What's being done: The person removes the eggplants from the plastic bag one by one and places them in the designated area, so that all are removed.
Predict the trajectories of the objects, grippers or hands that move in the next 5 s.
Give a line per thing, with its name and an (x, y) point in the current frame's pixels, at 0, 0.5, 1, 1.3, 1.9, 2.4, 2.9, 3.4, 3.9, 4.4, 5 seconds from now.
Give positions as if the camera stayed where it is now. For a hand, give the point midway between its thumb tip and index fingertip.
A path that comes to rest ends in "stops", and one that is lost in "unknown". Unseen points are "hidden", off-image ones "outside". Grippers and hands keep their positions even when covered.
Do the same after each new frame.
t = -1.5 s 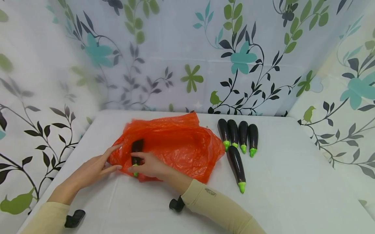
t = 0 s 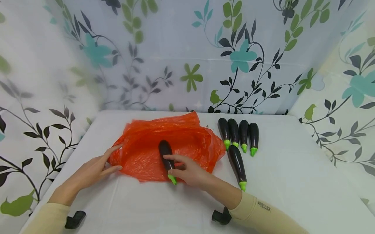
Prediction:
dark purple eggplant with green stem: (168, 161) (184, 158) (201, 154) (215, 151) (241, 152) (253, 156) (256, 163) (253, 169) stops
right hand: (163, 165) (180, 162) (198, 156) (211, 152) (237, 153) (249, 155) (251, 161) (249, 168) (248, 169) (248, 169) (252, 163)

